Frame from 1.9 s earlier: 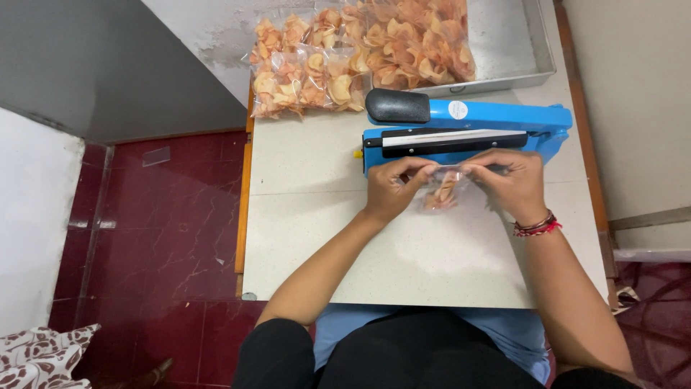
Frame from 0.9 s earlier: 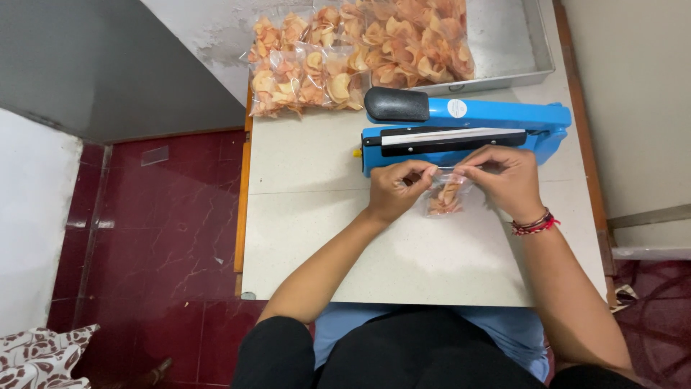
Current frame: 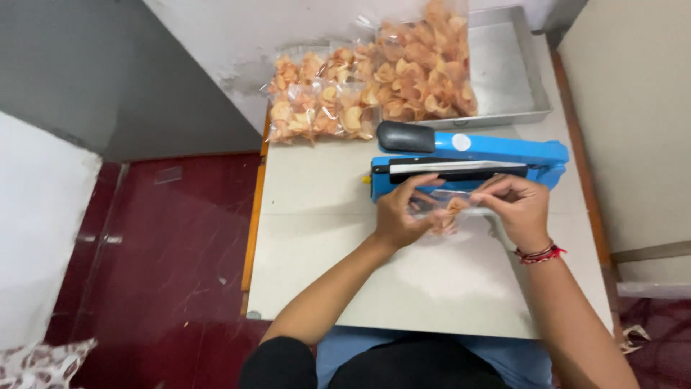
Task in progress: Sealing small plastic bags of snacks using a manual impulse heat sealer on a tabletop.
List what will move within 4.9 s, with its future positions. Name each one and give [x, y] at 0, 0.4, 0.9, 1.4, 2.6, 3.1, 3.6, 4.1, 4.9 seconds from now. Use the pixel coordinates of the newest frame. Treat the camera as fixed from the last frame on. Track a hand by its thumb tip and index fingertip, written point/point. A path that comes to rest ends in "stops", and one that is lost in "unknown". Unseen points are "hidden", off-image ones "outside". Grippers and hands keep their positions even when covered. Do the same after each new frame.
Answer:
small clear bag of chips: [450, 212] [453, 204] [378, 208] [281, 64] [298, 65] stops
small clear bag of chips: hidden hidden hidden hidden hidden [453, 39] [453, 39] [465, 41] [458, 203]
left hand: [445, 209]/[436, 178] [452, 221]/[446, 200] [371, 217]/[374, 200] [284, 60]/[272, 56] [341, 151]/[334, 136] [340, 154]/[342, 141] [343, 154]/[347, 143] [344, 154]/[349, 145] [455, 260]/[428, 190]
right hand: [468, 196]/[480, 196] [480, 188]/[492, 193] [485, 217]/[479, 207] [474, 222]/[467, 211] [515, 131]/[499, 146] [476, 42]/[462, 31] [483, 40]/[462, 37] [503, 31]/[480, 24] [518, 214]/[502, 177]

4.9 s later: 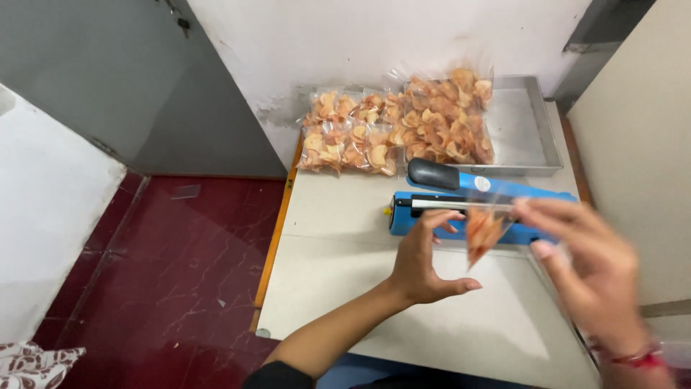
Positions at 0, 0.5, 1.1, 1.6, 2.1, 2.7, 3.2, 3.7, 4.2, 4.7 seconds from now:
small clear bag of chips: [485, 226] [451, 241] [466, 250] [466, 250] [472, 248] [473, 243] [473, 237] stops
left hand: [476, 283]/[453, 217] [472, 262]/[466, 233] [467, 251]/[466, 227] [452, 232]/[463, 232] [448, 229]/[461, 231] [469, 249]/[466, 244] [470, 242]/[471, 244] [471, 237]/[471, 239] stops
right hand: [538, 239]/[524, 207] [485, 244]/[483, 226] [476, 240]/[476, 238] [479, 236]/[478, 235] [487, 234]/[488, 230] [494, 225]/[493, 223] [525, 222]/[549, 201] [519, 218]/[536, 191] [520, 217]/[533, 194] [532, 216]/[526, 195]

